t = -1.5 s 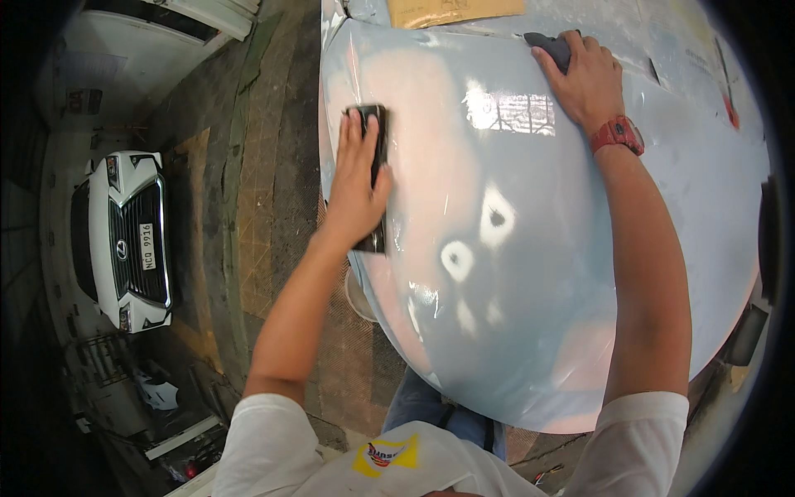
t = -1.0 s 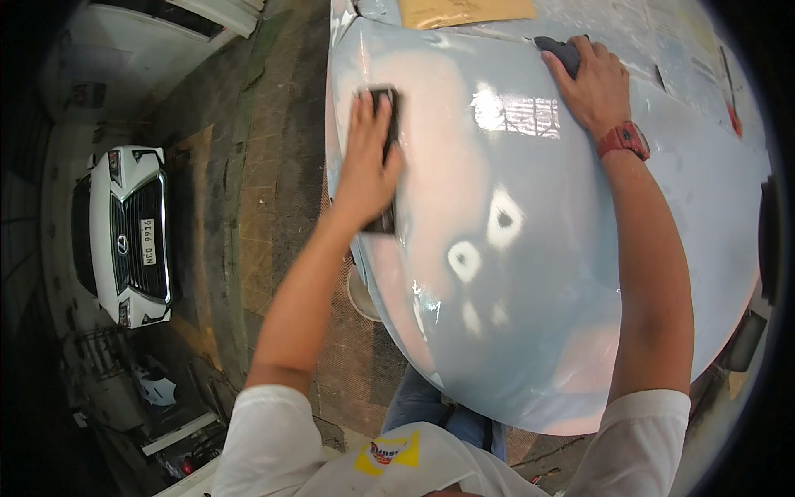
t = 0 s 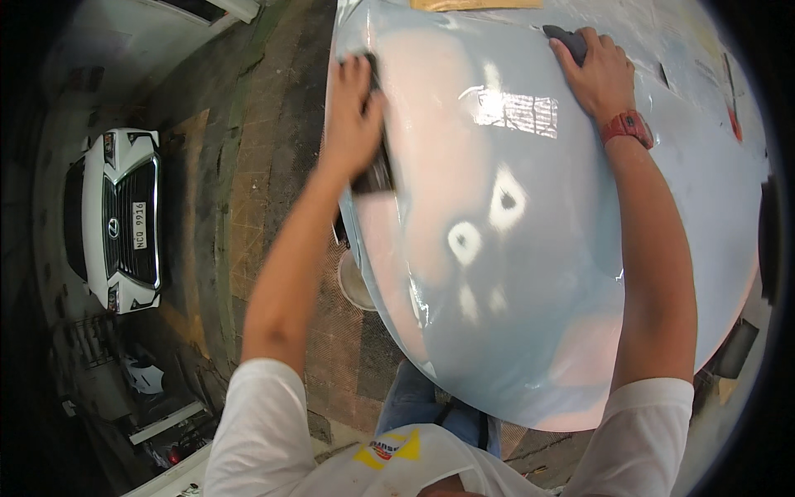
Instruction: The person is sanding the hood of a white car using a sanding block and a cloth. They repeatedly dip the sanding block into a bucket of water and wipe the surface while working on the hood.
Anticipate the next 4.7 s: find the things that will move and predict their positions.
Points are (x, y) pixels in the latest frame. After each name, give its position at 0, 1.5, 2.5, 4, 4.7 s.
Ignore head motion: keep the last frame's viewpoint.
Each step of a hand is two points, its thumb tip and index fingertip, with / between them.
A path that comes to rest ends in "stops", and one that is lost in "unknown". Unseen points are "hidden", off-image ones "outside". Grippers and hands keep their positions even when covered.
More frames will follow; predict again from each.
black sanding block: (369, 124) (381, 149) (369, 227) (381, 214) (350, 68)
left hand: (381, 99)/(364, 59) (393, 125)/(380, 82) (383, 212)/(365, 169) (400, 201)/(392, 153) (359, 43)/(341, 12)

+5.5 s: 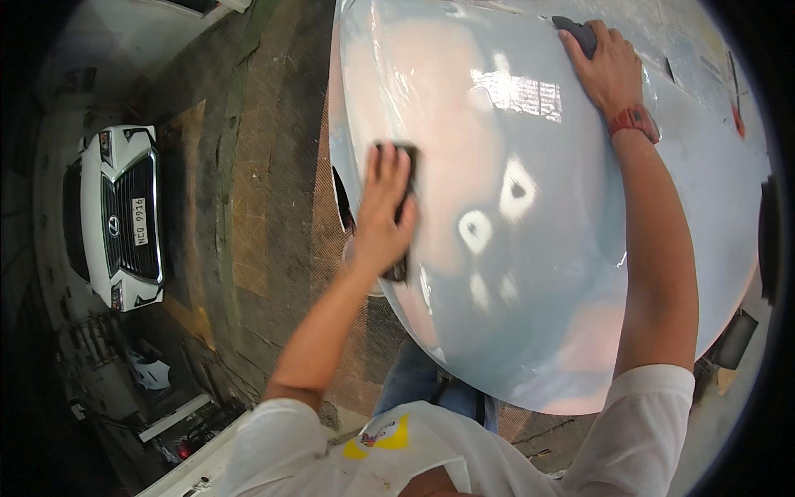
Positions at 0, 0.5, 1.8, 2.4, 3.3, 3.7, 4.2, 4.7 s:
black sanding block: (397, 211) (393, 224) (423, 296) (307, 393) (289, 421) (254, 360) (334, 304) (388, 275)
dark blue-grey cloth: (578, 35) (577, 33) (509, 154) (364, 104) (524, 383) (452, 324) (376, 287) (405, 250)
left hand: (409, 199)/(402, 152) (404, 214)/(403, 168) (419, 318)/(434, 300) (309, 377)/(297, 361) (289, 407)/(281, 394) (251, 346)/(252, 336) (332, 283)/(343, 278) (379, 254)/(380, 255)
right hand: (564, 33)/(591, 25) (562, 33)/(588, 26) (508, 178)/(503, 135) (365, 126)/(360, 97) (517, 391)/(523, 375) (431, 320)/(463, 315) (370, 281)/(387, 277) (404, 259)/(402, 247)

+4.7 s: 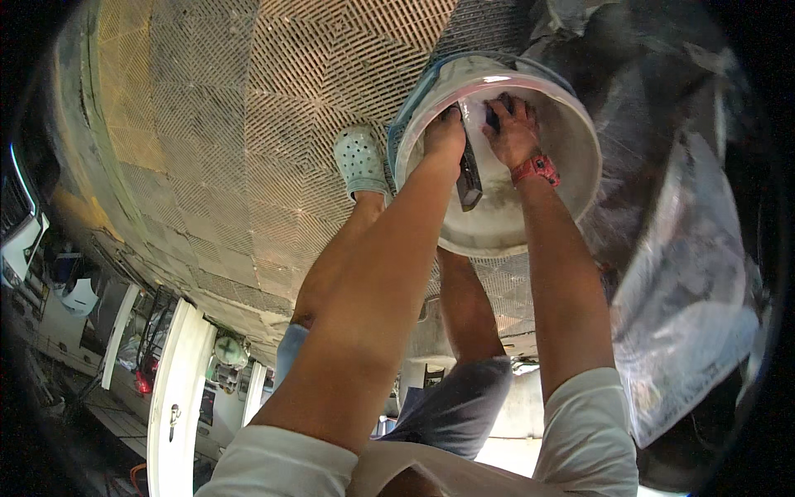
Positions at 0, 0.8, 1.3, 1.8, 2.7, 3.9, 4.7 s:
black sanding block: (465, 159) (520, 136) (134, 360) (19, 290) hidden hidden hidden
left hand: (457, 109)/(444, 104) (518, 124)/(521, 89) (101, 352)/(87, 305) (187, 394)/(181, 373) unknown
right hand: (493, 128)/(495, 102) outside unknown

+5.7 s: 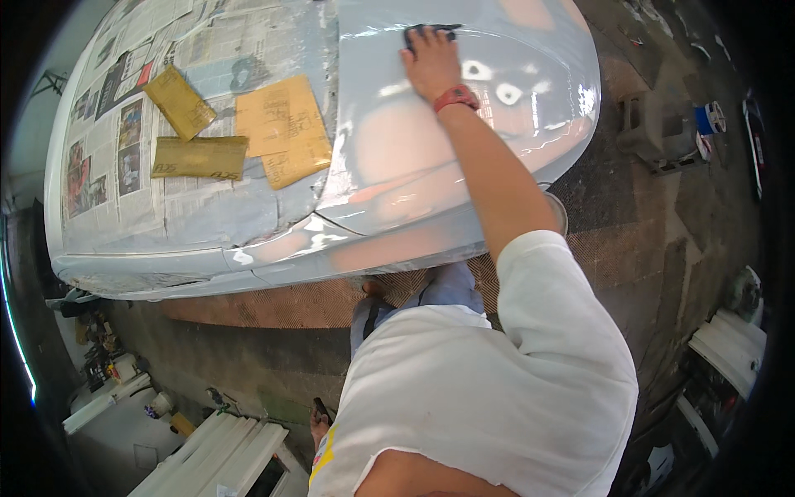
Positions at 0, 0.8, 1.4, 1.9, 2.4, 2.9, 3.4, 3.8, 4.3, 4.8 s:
black sanding block: (323, 414) (274, 350) (263, 345) (254, 367) (243, 393) (229, 340) (209, 286) (432, 271) (503, 365) (439, 413)
dark blue-grey cloth: (429, 37) (350, 77) stops
left hand: (325, 414)/(315, 407) (271, 340)/(271, 331) (260, 344)/(260, 336) (254, 369)/(250, 362) (244, 390)/(238, 383) (233, 334)/(231, 319) (206, 282)/(210, 245) (356, 271)/(382, 222) (382, 189)/(400, 132) (538, 140)/(547, 100)
right hand: (402, 52)/(412, 31) (380, 172)/(418, 153) (382, 113)/(437, 110) (490, 88)/(533, 103) (528, 77)/(565, 97) (416, 99)/(468, 105) (281, 194)/(315, 164) (421, 279)/(442, 246) (496, 364)/(516, 369) (434, 409)/(443, 412)

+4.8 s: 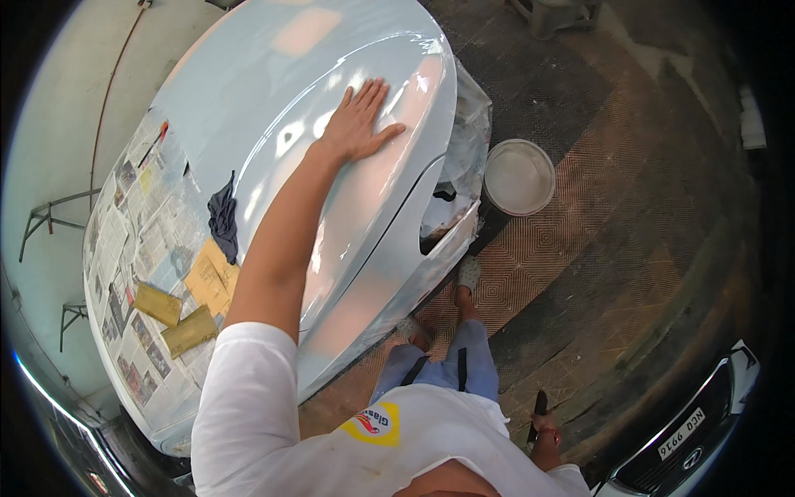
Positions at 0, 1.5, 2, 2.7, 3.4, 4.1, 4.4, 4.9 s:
black sanding block: (538, 416) (504, 418) (512, 433) (571, 320) (288, 222) (284, 216) (287, 228) (284, 173)
dark blue-grey cloth: (224, 220) (224, 220) (224, 220) (224, 220) (218, 211) (212, 201) (325, 134) (380, 140)
left hand: (402, 129)/(384, 84) (293, 320)/(276, 271) (322, 188)/(306, 141) unknown
right hand: (529, 416)/(543, 412) (493, 416)/(506, 415) (505, 432)/(517, 433) (562, 321)/(580, 304) (279, 221)/(259, 212) (205, 200)/(219, 190) (307, 129)/(309, 117) (372, 138)/(386, 118)

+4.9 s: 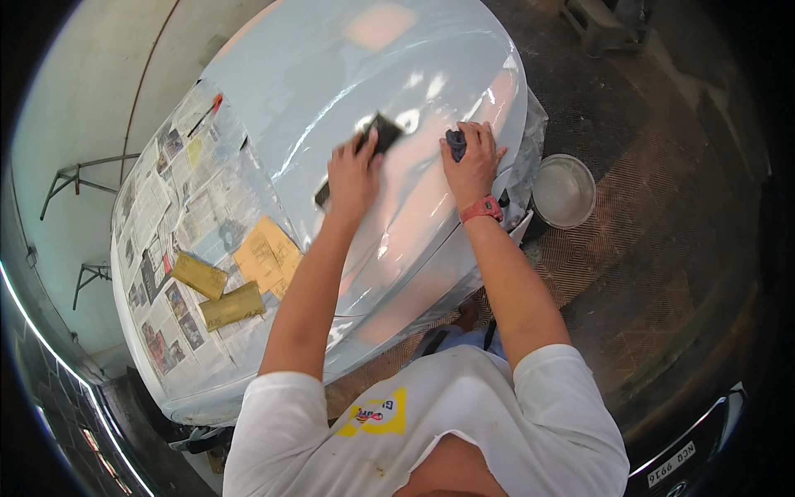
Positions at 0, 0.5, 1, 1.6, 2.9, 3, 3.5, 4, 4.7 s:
black sanding block: (358, 162) (369, 152) (411, 127) (426, 120) (394, 168) (398, 153) (425, 109) (379, 151) (347, 182)
dark blue-grey cloth: (456, 144) (478, 125) (492, 119) (491, 119) (495, 119) (495, 118) (490, 118) (493, 118) (502, 118)
left hand: (378, 166)/(374, 138) (390, 155)/(386, 129) (431, 130)/(427, 105) (447, 118)/(447, 93) (411, 168)/(408, 141) (415, 153)/(413, 126) (446, 111)/(443, 87) (394, 154)/(391, 128) (357, 190)/(351, 164)
right hand: (446, 140)/(461, 123) (466, 122)/(486, 110) (477, 115)/(500, 105) (478, 117)/(500, 106) (482, 116)/(504, 106) (481, 116)/(503, 106) (479, 116)/(500, 106) (479, 115)/(501, 105) (485, 114)/(506, 107)

